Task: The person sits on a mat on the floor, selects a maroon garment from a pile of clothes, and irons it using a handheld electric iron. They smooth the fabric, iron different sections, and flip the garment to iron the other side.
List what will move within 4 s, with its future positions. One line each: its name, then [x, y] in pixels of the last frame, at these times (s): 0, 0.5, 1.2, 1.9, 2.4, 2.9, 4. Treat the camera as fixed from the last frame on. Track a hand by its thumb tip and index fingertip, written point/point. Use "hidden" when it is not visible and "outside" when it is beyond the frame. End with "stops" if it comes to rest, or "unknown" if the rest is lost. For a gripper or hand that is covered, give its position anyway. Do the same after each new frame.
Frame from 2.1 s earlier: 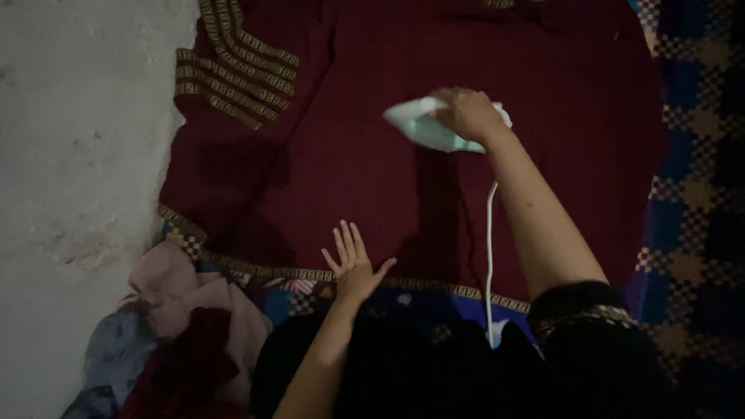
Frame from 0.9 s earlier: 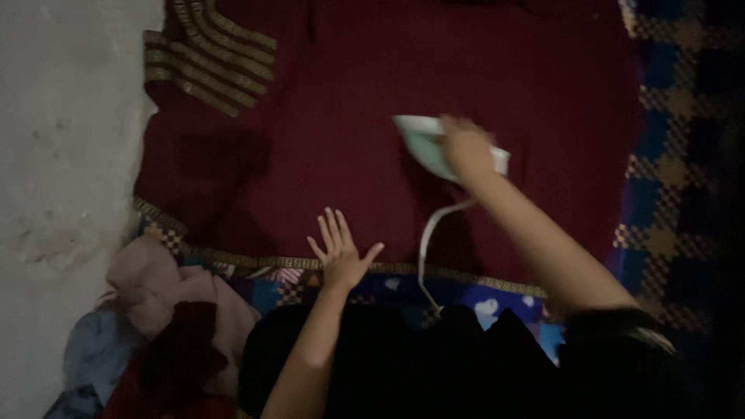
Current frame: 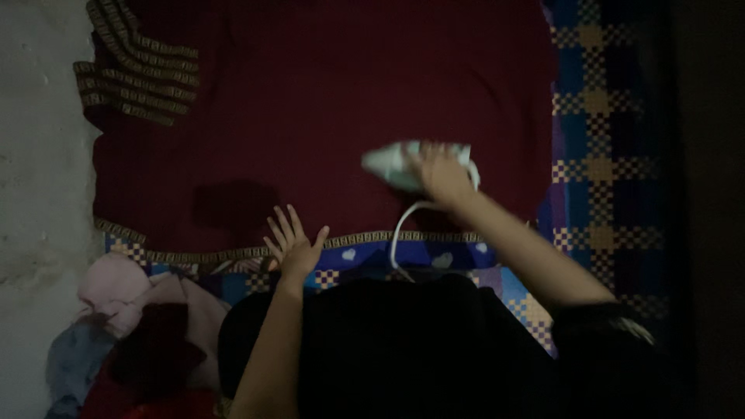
white and mint-green electric iron: [421, 168] [417, 193] [440, 201] [451, 178] [509, 143] [516, 163] [466, 116]
left hand: [328, 228]/[287, 205] [325, 229]/[287, 208] [326, 226]/[291, 204] [367, 249]/[344, 212] stops
right hand: [415, 175]/[403, 148] [406, 199]/[395, 181] [429, 209]/[423, 186] [447, 169]/[453, 153] [508, 122]/[525, 110] [512, 142]/[535, 130] [459, 96]/[469, 85]

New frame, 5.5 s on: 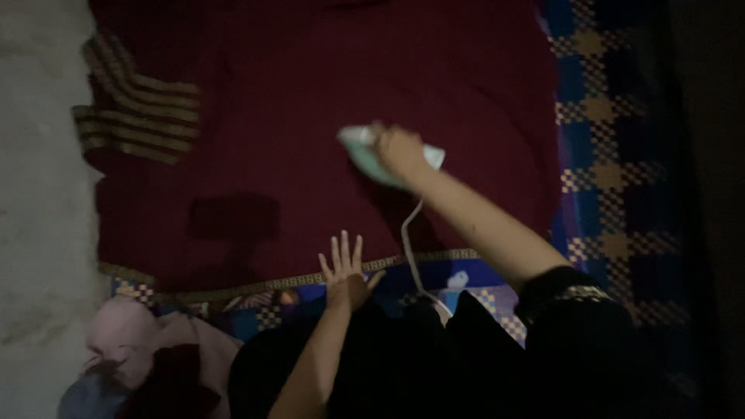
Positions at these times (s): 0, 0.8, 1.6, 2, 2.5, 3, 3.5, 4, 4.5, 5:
white and mint-green electric iron: [390, 155] [463, 208] [548, 221] [610, 169] [634, 191] [605, 215] stops
maroon garment with gold trim: [324, 140] [324, 140] [324, 140] [324, 140] [324, 140] [324, 140] [324, 140] [328, 163] [298, 198] [261, 189]
left hand: [385, 274]/[357, 235] [384, 266]/[348, 232] [370, 268]/[337, 239] [368, 264]/[335, 235] [348, 271]/[338, 231] [280, 260]/[279, 219] [250, 262]/[244, 226] [176, 292]/[190, 262] [294, 297]/[308, 305] [245, 310]/[260, 295]
right hand: [376, 143]/[378, 127] [450, 203]/[447, 185] [545, 203]/[557, 188] [617, 190]/[630, 172] [619, 215]/[648, 201] [549, 216]/[576, 207] [530, 234]/[526, 213] [544, 266]/[539, 255] [400, 332]/[387, 320] [395, 217]/[388, 204]

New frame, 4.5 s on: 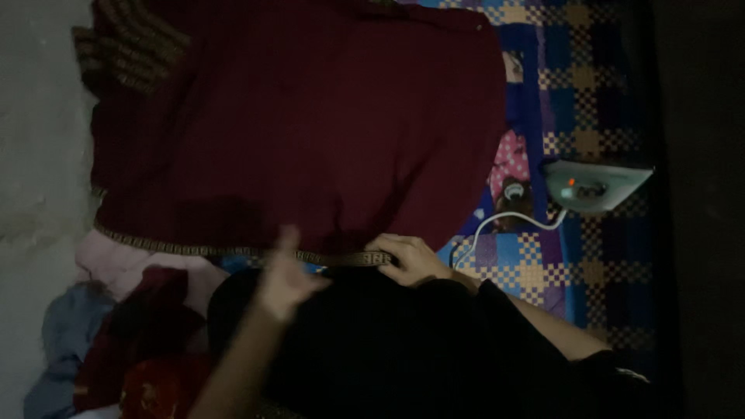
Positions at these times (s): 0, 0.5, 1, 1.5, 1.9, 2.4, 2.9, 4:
maroon garment with gold trim: [297, 128] [260, 119] [245, 124] [215, 125] [232, 119] [224, 65] outside [330, 88]
left hand: [283, 228]/[295, 244] [235, 227]/[251, 221] [179, 212]/[189, 210] [160, 161]/[161, 178] [165, 117]/[159, 128] [115, 43]/[86, 17] outside [123, 106]/[113, 102]
right hand: [381, 268]/[370, 256] [389, 159]/[384, 148] [375, 88]/[401, 56] [364, 156]/[355, 135] [301, 71]/[302, 54] outside outside [543, 25]/[542, 25]

